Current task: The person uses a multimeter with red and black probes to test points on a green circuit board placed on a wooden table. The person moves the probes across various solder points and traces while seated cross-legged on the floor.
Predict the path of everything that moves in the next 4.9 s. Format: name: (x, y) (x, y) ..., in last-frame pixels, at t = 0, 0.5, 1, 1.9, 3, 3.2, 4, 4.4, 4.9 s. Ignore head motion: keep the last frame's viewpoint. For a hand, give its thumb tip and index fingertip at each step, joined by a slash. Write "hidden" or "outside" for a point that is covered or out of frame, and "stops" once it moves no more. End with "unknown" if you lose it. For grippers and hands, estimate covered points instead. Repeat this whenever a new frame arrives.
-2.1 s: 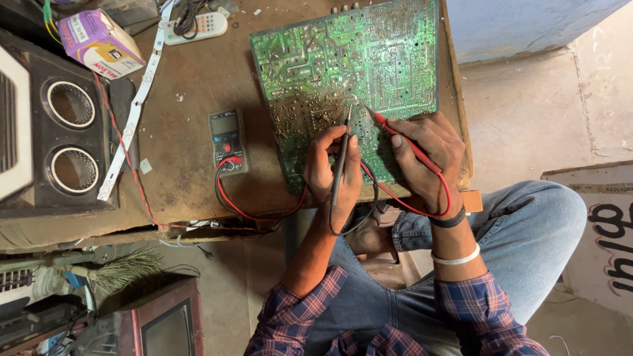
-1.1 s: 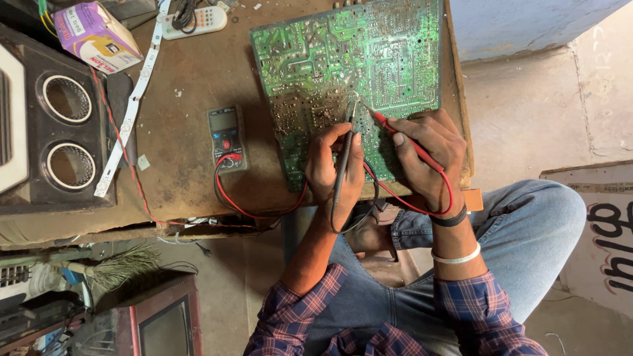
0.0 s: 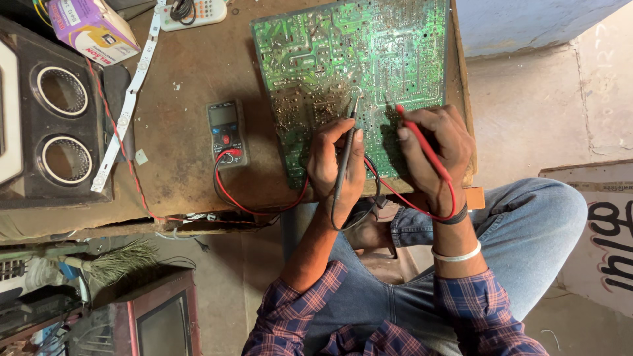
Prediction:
right hand: (402, 127)/(409, 113) (404, 134)/(402, 128) (404, 134)/(402, 126) (407, 134)/(403, 125) (407, 135)/(404, 129) (406, 134)/(403, 130) (403, 136)/(401, 132) stops

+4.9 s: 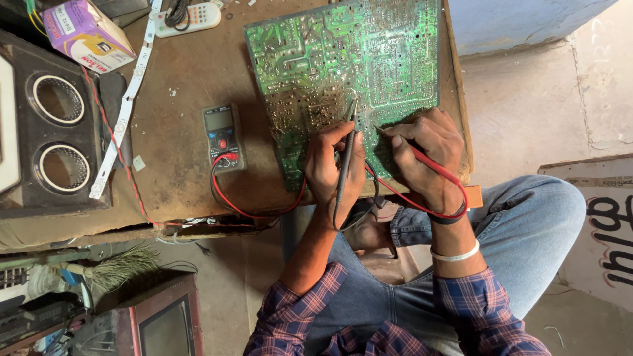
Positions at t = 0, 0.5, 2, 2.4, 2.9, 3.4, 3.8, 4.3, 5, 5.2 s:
red multimeter probe: (418, 154) (418, 154) (419, 155) (419, 155) (418, 154) (422, 159) (379, 178) (402, 163) (396, 151) (396, 150)
black multimeter probe: (348, 149) (348, 150) (349, 150) (349, 150) (348, 149) (348, 158) (292, 176) (314, 147) (317, 142) (314, 141)
left hand: (360, 134)/(348, 126) (359, 135)/(348, 125) (361, 135)/(350, 125) (361, 136)/(350, 125) (360, 135)/(349, 125) (359, 137)/(348, 127) (317, 154)/(304, 146) (341, 134)/(325, 123) (337, 127)/(325, 114) (333, 126)/(321, 114)
right hand: (393, 136)/(391, 132) (394, 136)/(392, 131) (395, 134)/(394, 130) (395, 133)/(394, 132) (396, 134)/(394, 132) (394, 138)/(393, 133) (352, 162)/(353, 152) (375, 146)/(379, 133) stops

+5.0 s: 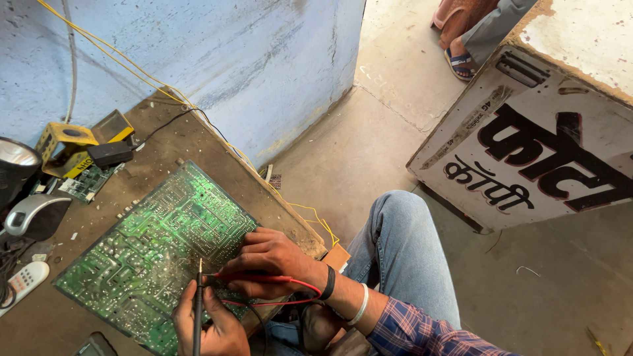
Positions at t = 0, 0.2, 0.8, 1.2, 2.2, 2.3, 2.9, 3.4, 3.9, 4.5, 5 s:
red multimeter probe: (249, 277) (247, 277) (241, 262) (241, 261) (239, 262) (240, 259) (238, 260) (238, 261) (238, 259) (237, 259) (242, 255)
left hand: (207, 286)/(191, 284) (204, 287)/(190, 286) (214, 301)/(207, 296) (213, 299)/(201, 294) (218, 291)/(202, 289) (219, 290)/(204, 289) (217, 291)/(200, 290) (219, 290)/(202, 287) (218, 290)/(202, 287) (218, 290)/(200, 287) (225, 284)/(210, 285)
right hand: (232, 287)/(225, 277) (232, 285)/(222, 274) (230, 287)/(223, 274) (233, 278)/(220, 270) (234, 279)/(220, 268) (234, 279)/(221, 268) (233, 280)/(218, 267) (234, 281)/(219, 267) (233, 279)/(220, 267) (232, 279)/(219, 267) (238, 277)/(225, 264)

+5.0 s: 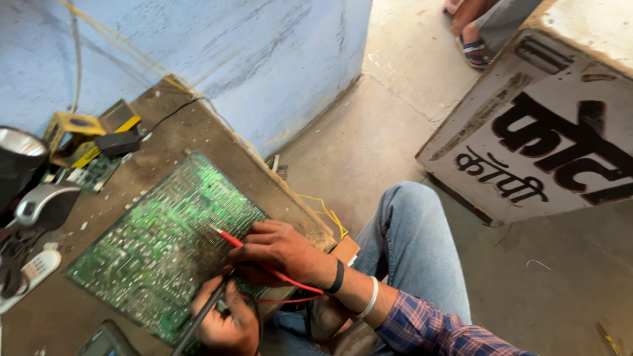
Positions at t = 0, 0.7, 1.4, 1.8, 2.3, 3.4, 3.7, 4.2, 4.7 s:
red multimeter probe: (249, 251) (258, 251) (270, 245) (272, 247) (273, 247) (272, 250) (270, 282) (288, 307) (284, 311)
black multimeter probe: (205, 310) (196, 308) (208, 295) (210, 294) (211, 294) (212, 296) (233, 332) outside (247, 350)
left hand: (231, 279)/(215, 279) (209, 278)/(195, 278) (220, 267)/(207, 267) (221, 266)/(209, 266) (222, 265)/(208, 266) (225, 268)/(213, 267) (250, 298)/(235, 304) (265, 319)/(250, 329) (252, 320)/(242, 321)
right hand: (244, 273)/(232, 259) (238, 247)/(234, 230) (245, 244)/(242, 235) (247, 247)/(243, 241) (246, 247)/(244, 243) (244, 252)/(242, 247) (248, 287)/(236, 273) (260, 312)/(248, 298) (258, 315)/(242, 304)

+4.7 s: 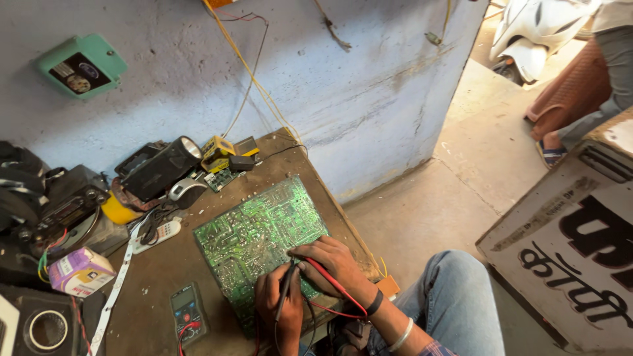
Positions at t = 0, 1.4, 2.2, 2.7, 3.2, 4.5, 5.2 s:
red multimeter probe: (321, 271) (310, 257) (316, 245) (322, 234) (328, 219) (311, 205) (312, 206)
black multimeter probe: (285, 288) (288, 279) (277, 246) (287, 238) (285, 225) (271, 216) (272, 216)
left hand: (295, 269)/(288, 265) (297, 259)/(290, 254) (295, 231)/(287, 224) (303, 225)/(297, 219) (302, 209)/(295, 206) (284, 201)/(274, 197) (284, 201)/(276, 196)
right hand: (302, 265)/(294, 252) (287, 246)/(282, 235) (297, 233)/(291, 218) (304, 223)/(299, 211) (317, 203)/(311, 191) (298, 199)/(300, 192) (299, 200)/(301, 193)

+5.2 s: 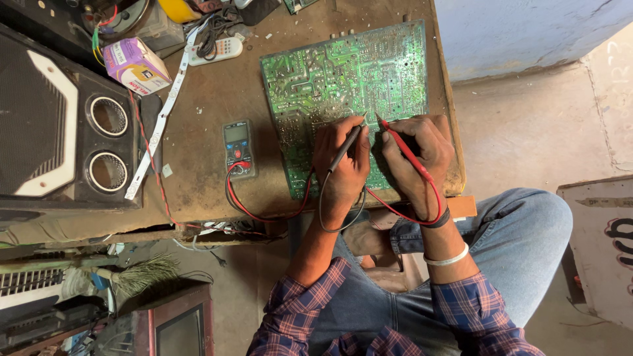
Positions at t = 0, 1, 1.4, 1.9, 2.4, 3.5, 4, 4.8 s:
red multimeter probe: (404, 147) (403, 146) (419, 151) (416, 150) (417, 151) (427, 120) (420, 118) (429, 112)
right hand: (387, 133)/(394, 126) (387, 133)/(393, 126) (407, 131)/(412, 129) (403, 131)/(407, 129) (402, 132)/(406, 129) (424, 123)/(425, 101) (417, 120)/(416, 103) (421, 118)/(432, 95)

